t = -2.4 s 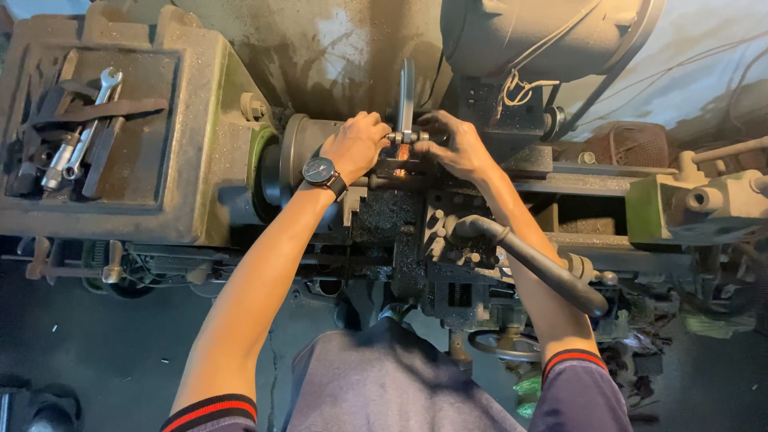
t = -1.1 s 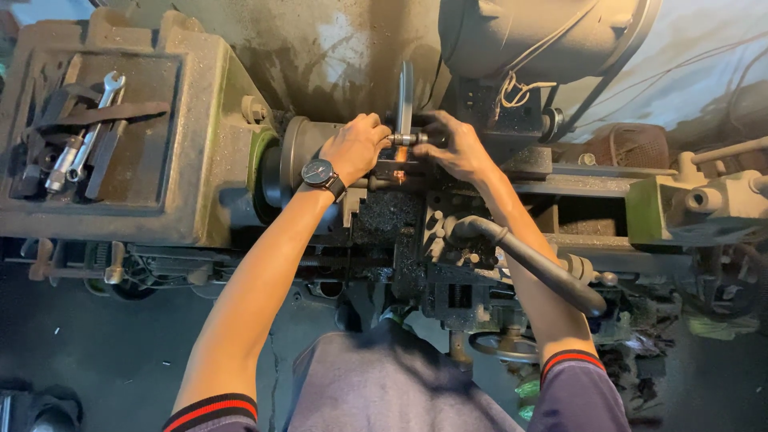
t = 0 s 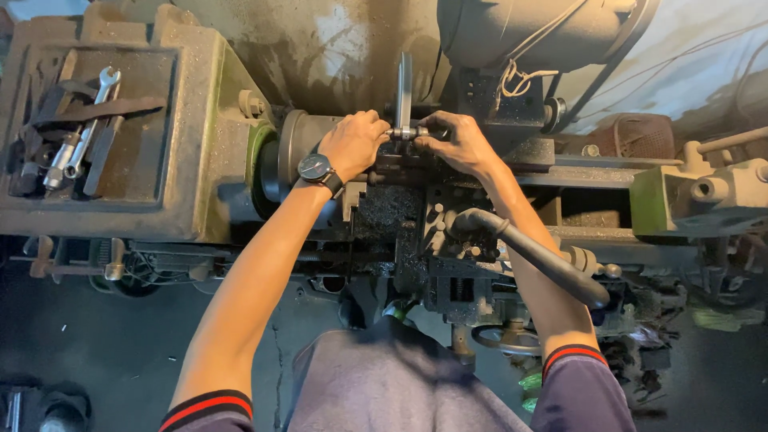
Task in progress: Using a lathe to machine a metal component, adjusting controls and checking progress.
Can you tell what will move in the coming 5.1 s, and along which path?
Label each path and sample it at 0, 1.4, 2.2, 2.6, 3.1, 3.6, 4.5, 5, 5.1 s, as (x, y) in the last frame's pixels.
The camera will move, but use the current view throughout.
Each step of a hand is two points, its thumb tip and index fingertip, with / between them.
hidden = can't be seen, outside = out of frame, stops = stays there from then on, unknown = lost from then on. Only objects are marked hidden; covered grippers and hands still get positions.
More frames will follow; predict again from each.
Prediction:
small steel camshaft: (407, 132) (401, 150) (415, 147) (415, 140) (409, 135) stops
left hand: (386, 140)/(385, 133) (374, 157)/(369, 145) (388, 154)/(385, 142) (389, 145)/(385, 135) stops
right hand: (417, 147)/(420, 126) (545, 351)/(542, 359) (603, 327)/(605, 326) (471, 169)/(470, 150) (423, 148)/(428, 126) (417, 148)/(422, 121) stops

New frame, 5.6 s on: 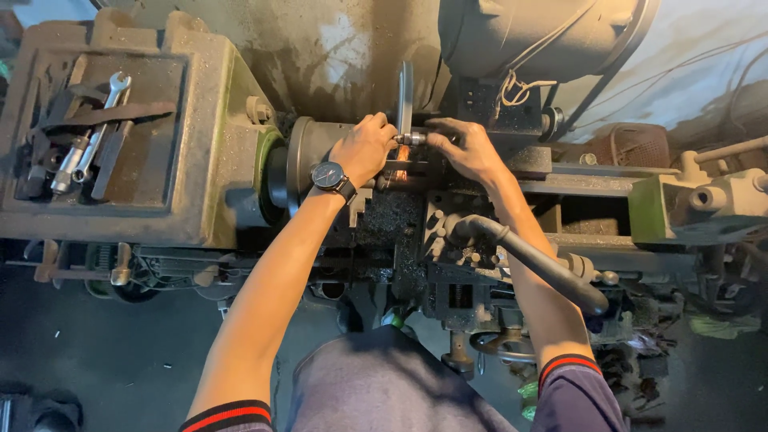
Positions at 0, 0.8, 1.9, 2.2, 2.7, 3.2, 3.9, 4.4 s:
right hand: (427, 140)/(429, 125) (423, 149)/(427, 132) (424, 148)/(427, 132) (426, 143)/(429, 136) (422, 160)/(425, 132) (423, 149)/(423, 134) (419, 154)/(424, 122) (423, 144)/(427, 132)

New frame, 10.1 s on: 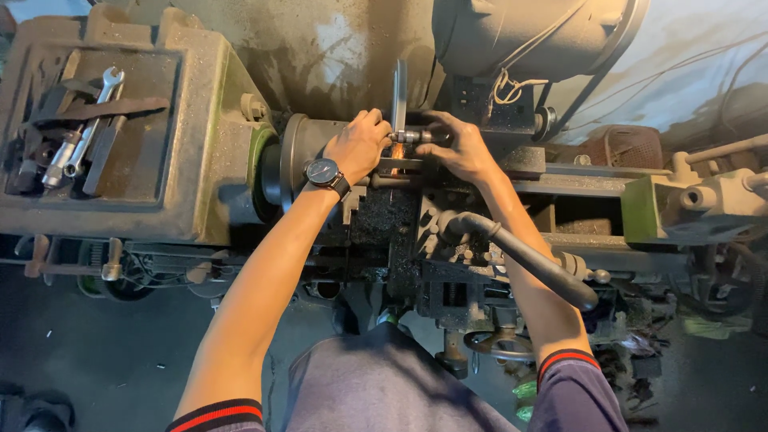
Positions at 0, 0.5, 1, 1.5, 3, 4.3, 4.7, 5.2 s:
right hand: (419, 147)/(424, 116) (419, 150)/(423, 127) (419, 145)/(424, 133) (421, 140)/(423, 135) (418, 154)/(423, 119) (421, 139)/(423, 135) (420, 138)/(423, 136) (418, 151)/(421, 129)

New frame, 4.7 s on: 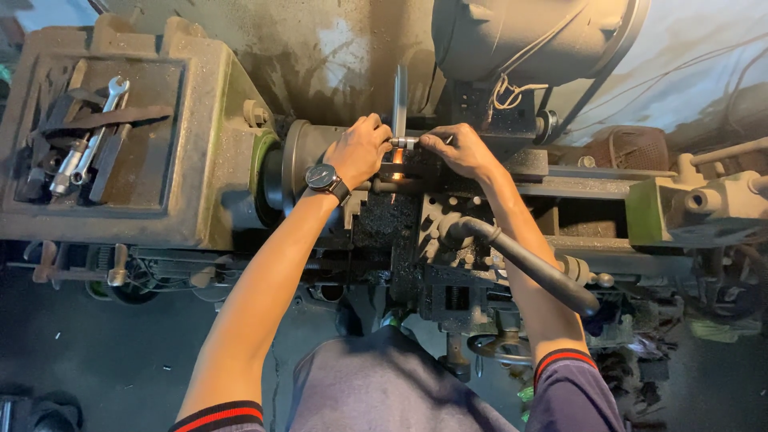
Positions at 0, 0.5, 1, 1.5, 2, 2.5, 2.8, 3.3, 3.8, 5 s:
right hand: (422, 141)/(424, 139) (419, 153)/(422, 132) (422, 140)/(425, 131) (419, 158)/(424, 130) (420, 150)/(425, 136) (420, 146)/(422, 127) (419, 150)/(421, 130) (419, 142)/(423, 126) (419, 150)/(422, 130) (418, 153)/(421, 125)

